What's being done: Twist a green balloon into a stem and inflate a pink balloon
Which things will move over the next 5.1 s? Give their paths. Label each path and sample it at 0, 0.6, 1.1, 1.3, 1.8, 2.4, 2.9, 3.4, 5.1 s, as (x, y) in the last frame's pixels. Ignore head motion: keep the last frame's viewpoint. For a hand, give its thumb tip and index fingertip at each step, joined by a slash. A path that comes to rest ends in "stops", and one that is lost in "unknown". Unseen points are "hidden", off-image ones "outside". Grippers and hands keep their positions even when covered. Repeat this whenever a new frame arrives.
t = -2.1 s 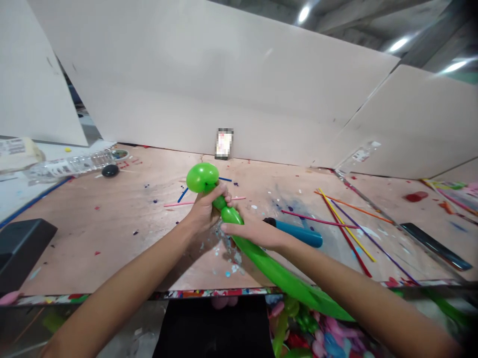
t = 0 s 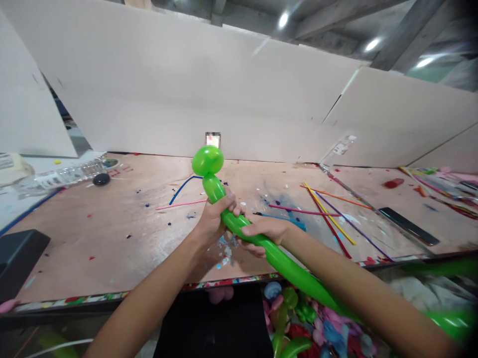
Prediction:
long green twisted balloon: (284, 265) (287, 234) (288, 253) (280, 255) (267, 266) (304, 267) (302, 256) (287, 260) (275, 276)
left hand: (238, 193)/(227, 204) (228, 191)/(223, 192) (227, 198)/(226, 190) (229, 201)/(228, 193) (235, 199)/(230, 201) (225, 194)/(224, 194) (233, 202)/(229, 199) (231, 200)/(226, 196) (240, 216)/(237, 212)
right hand: (239, 233)/(239, 237) (238, 212)/(237, 205) (233, 214)/(231, 209) (239, 213)/(235, 218) (238, 210)/(235, 210) (232, 210)/(236, 201) (233, 218)/(240, 211) (238, 220)/(248, 228) unknown

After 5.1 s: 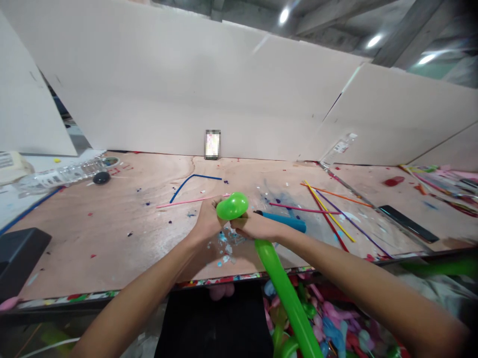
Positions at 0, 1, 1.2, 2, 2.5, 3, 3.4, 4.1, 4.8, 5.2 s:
long green twisted balloon: (276, 272) (285, 266) (282, 264) (286, 256) (298, 233) (281, 251) (276, 252) (289, 228) (283, 247) (276, 255)
left hand: (241, 213)/(238, 210) (230, 202)/(232, 198) (231, 204)/(231, 202) (232, 210)/(227, 209) (231, 206)/(229, 208) (227, 206)/(228, 196) (233, 215)/(232, 200) unknown

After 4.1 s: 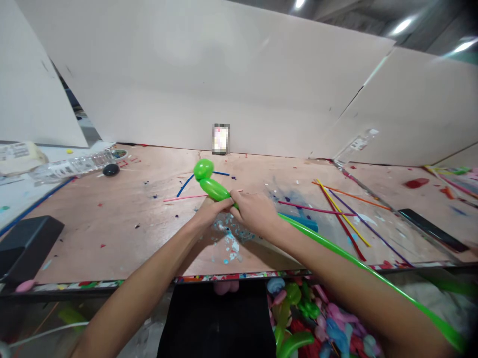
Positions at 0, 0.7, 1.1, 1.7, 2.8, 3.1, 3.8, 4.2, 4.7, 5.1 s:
long green twisted balloon: (302, 229) (296, 249) (287, 256) (300, 251) (292, 259) (295, 260) (297, 264) (294, 257) (291, 257) (343, 254)
right hand: (230, 206)/(232, 200) (237, 203)/(233, 208) (231, 206)/(231, 213) (236, 215)/(231, 210) (237, 214)/(237, 220) (239, 216)/(234, 221) (226, 225)/(224, 212) (235, 223)/(233, 219) (228, 231)/(228, 226) (242, 224)/(238, 207)

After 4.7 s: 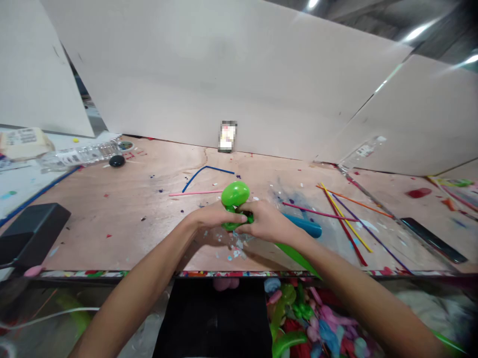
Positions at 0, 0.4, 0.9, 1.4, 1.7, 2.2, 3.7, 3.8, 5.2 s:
long green twisted balloon: (299, 258) (350, 257) (372, 250) (368, 252) (311, 270) (313, 266) (343, 211) (337, 193) (185, 166)
left hand: (249, 219)/(248, 216) (239, 223)/(245, 216) (241, 214)/(245, 210) (242, 201)/(244, 195) (254, 212)/(258, 185) (256, 198)/(258, 181) (230, 185)/(229, 175) (222, 169)/(215, 161) (185, 171)/(182, 160)
right hand: (236, 229)/(236, 224) (249, 222)/(245, 206) (254, 207)/(243, 207) (247, 216)/(250, 198) (252, 216)/(249, 189) (251, 207)/(247, 182) (277, 185)/(272, 173) (282, 177)/(278, 163) unknown

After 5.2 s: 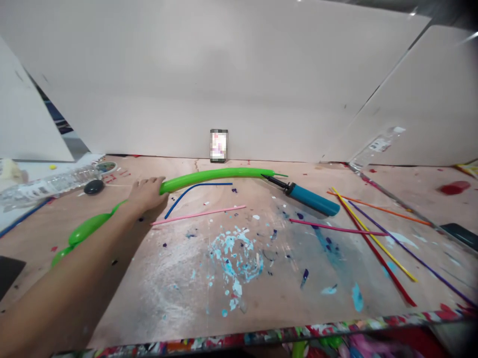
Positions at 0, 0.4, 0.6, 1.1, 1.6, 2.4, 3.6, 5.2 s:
long green twisted balloon: (170, 185) (168, 184) (171, 184) (187, 185) (211, 177) (215, 176) (246, 164) outside
pink balloon flower bud: hidden hidden hidden (272, 150) (246, 155) (254, 153) (200, 193) (193, 197)
left hand: (169, 192)/(166, 179) (166, 191)/(166, 179) (169, 192)/(169, 180) (182, 191)/(187, 184) (201, 174)/(200, 162) (215, 146)/(210, 141) (191, 213)/(187, 190) (186, 213)/(190, 196)

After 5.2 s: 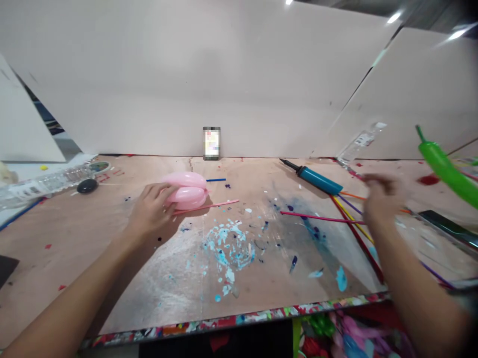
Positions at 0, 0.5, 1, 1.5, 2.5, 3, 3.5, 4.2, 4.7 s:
long green twisted balloon: (459, 182) (411, 188) stops
pink balloon flower bud: (186, 191) (204, 199) (203, 204) (191, 196) (228, 193) (227, 191) stops
left hand: (180, 207)/(183, 190) (196, 220)/(199, 203) unknown
right hand: (366, 174)/(359, 172) (218, 218)/(224, 189) (222, 222)/(220, 202) (283, 177)/(280, 176) (239, 200)/(238, 187) unknown

